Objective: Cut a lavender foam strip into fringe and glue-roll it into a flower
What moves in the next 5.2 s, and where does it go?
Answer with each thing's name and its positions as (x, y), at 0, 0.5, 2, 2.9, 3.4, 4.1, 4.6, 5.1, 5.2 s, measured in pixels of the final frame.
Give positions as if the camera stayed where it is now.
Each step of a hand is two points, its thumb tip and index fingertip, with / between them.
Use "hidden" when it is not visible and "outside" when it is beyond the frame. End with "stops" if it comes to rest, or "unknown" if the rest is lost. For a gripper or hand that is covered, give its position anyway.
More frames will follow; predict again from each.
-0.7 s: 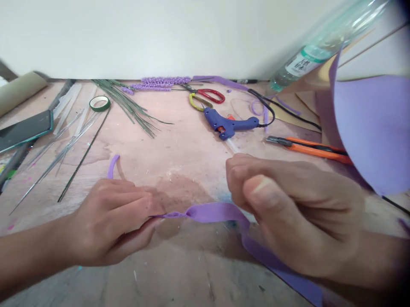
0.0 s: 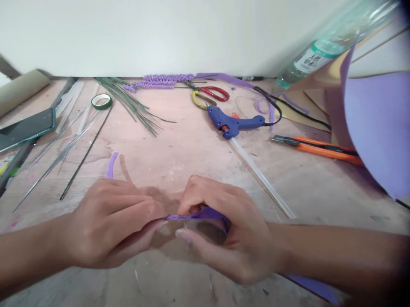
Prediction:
lavender foam strip: (189, 217) (189, 221) (191, 222) (191, 196) (189, 193) (179, 212) (184, 216) (184, 220) (185, 223)
left hand: (161, 219)/(163, 225) (160, 220)/(155, 234) (165, 221)/(168, 228) (155, 204)/(164, 214) (157, 201)/(164, 204) (162, 211)/(165, 220) (160, 216)/(161, 224) (163, 216)/(165, 223) (162, 220)/(171, 226)
right hand: (181, 230)/(182, 225) (183, 225)/(185, 232) (188, 226)/(182, 232) (213, 141)/(230, 171) (246, 107)/(242, 130) (170, 217)/(171, 210) (177, 219)/(180, 220) (179, 224)/(185, 228) (178, 226)/(179, 219)

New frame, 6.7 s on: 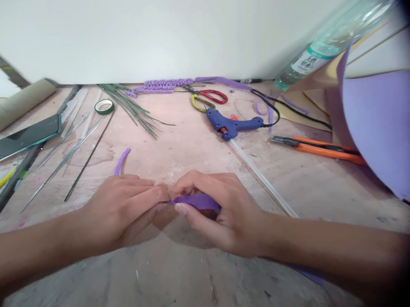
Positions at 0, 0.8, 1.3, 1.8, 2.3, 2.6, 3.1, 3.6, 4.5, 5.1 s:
lavender foam strip: (183, 200) (185, 239) (184, 234) (180, 228) (183, 217) (180, 218) (181, 216) (181, 217) (180, 218) (180, 221)
blue hot glue gun: (227, 125) (227, 125) (229, 118) (264, 183) (265, 224) (262, 243) (256, 243) (255, 241) stops
left hand: (166, 204)/(163, 212) (164, 232)/(156, 247) (173, 226)/(166, 233) (165, 218)/(176, 227) (167, 212)/(173, 218) (169, 214)/(172, 220) (169, 214)/(171, 223) (168, 217)/(170, 223) stops
right hand: (181, 206)/(179, 202) (238, 143)/(229, 134) (235, 128)/(228, 123) (240, 183)/(236, 190) (240, 219)/(241, 214) (235, 211)/(236, 220) (230, 211)/(235, 221) (228, 211)/(234, 220) (228, 210)/(239, 222) (237, 208)/(241, 221)

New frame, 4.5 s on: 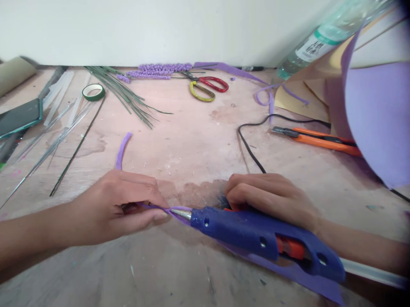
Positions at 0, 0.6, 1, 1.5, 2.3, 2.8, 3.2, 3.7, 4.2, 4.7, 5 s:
lavender foam strip: (177, 211) (177, 215) (177, 214) (177, 214) (177, 216) (176, 215) (180, 227) (181, 216) stops
blue hot glue gun: (264, 237) (265, 236) (267, 235) (272, 236) (277, 237) (274, 238) (247, 196) (234, 113) (247, 115) stops
left hand: (163, 212)/(168, 219) (164, 211)/(167, 216) (163, 211)/(166, 215) (164, 212)/(166, 218) (160, 209)/(163, 216) (157, 206)/(160, 216) (154, 211)/(158, 219) (157, 208)/(162, 206) (160, 217)/(160, 219) (149, 221)/(162, 221) (143, 221)/(162, 219)
right hand: (228, 203)/(239, 214) (238, 200)/(241, 213) (238, 200)/(241, 215) (235, 199)/(244, 214) (238, 201)/(248, 214) (235, 201)/(245, 214) (230, 197)/(231, 189) (231, 125)/(223, 127) (190, 238)/(183, 198) (188, 216)/(192, 211) (190, 219)/(187, 213)

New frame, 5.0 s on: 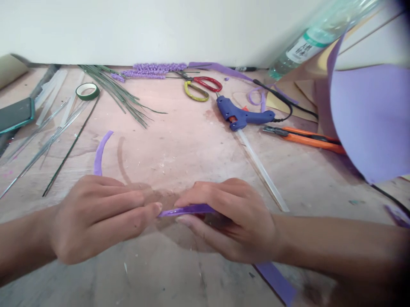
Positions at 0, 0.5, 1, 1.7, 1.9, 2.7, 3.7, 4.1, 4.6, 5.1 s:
lavender foam strip: (176, 211) (174, 213) (173, 207) (176, 211) (174, 217) (172, 217) (169, 214) (167, 219) (164, 206) (166, 204)
left hand: (136, 218)/(155, 216) (149, 211)/(157, 210) (152, 208)/(158, 211) (153, 217)/(159, 214) (155, 219)/(159, 220) unknown
right hand: (181, 215)/(178, 210) (183, 215)/(182, 214) (183, 210)/(188, 204) (179, 217)/(178, 213) (179, 217)/(181, 222) (182, 215)/(186, 229) (175, 218)/(178, 220) (174, 219)/(173, 221) (171, 208)/(171, 213) (187, 193)/(203, 215)

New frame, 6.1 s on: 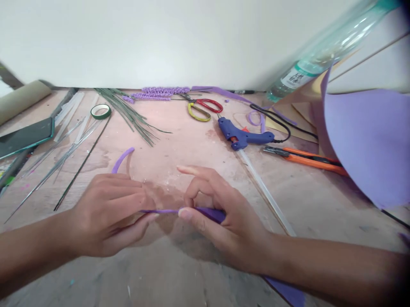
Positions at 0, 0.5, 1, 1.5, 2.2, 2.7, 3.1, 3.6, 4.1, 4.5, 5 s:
lavender foam strip: (168, 211) (194, 187) (227, 215) (214, 205) (190, 195) (166, 214) (165, 226) (173, 235) (157, 257) (157, 264) (157, 225)
blue hot glue gun: (238, 136) (238, 136) (238, 136) (238, 136) (238, 136) (238, 136) (238, 136) (230, 134) (182, 163) (169, 163) (217, 116)
left hand: (151, 208)/(155, 215) (119, 165)/(111, 176) (123, 211)/(118, 219) (103, 217)/(75, 233) (71, 206)/(55, 224) (171, 220)/(173, 210) (164, 250)/(147, 245) (159, 231)/(159, 242) (172, 235)/(178, 237) (187, 243)/(177, 261) (157, 228)/(151, 245)
right hand: (181, 207)/(175, 173) (215, 191)/(222, 205) (256, 222)/(258, 226) (251, 202)/(265, 213) (230, 199)/(241, 200) (182, 223)/(195, 216) (208, 232)/(222, 227) (245, 140)/(229, 135) (192, 177)/(183, 157) (183, 180)/(175, 164) (207, 144)/(215, 124)

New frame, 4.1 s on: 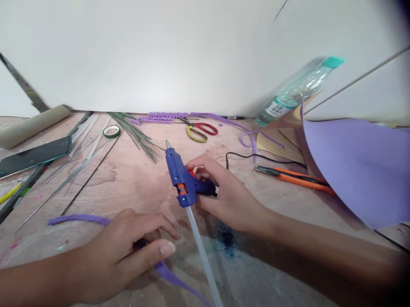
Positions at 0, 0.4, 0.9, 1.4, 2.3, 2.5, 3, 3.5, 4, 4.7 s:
lavender foam strip: (160, 268) (160, 274) (160, 237) (163, 232) (161, 234) (159, 234) (160, 234) (161, 237) stops
blue hot glue gun: (183, 179) (171, 179) (212, 140) (292, 127) (232, 242) (239, 234) (242, 254) (241, 258) (241, 261) (245, 263)
left hand: (174, 245)/(179, 250) (188, 251)/(178, 275) (160, 239)/(154, 257) (162, 234)/(164, 238) (158, 231)/(165, 240) (159, 232)/(161, 241) (157, 233)/(158, 241) (157, 239)/(161, 241) (159, 239)/(160, 243) (155, 239)/(159, 244)
right hand: (192, 192)/(184, 174) (184, 195)/(177, 180) (204, 163)/(210, 146) (241, 152)/(252, 140) (220, 258)/(207, 243) (217, 243)/(220, 242) (219, 256)/(222, 247) (221, 264)/(224, 250) (218, 260)/(221, 251) (220, 248)/(225, 250)

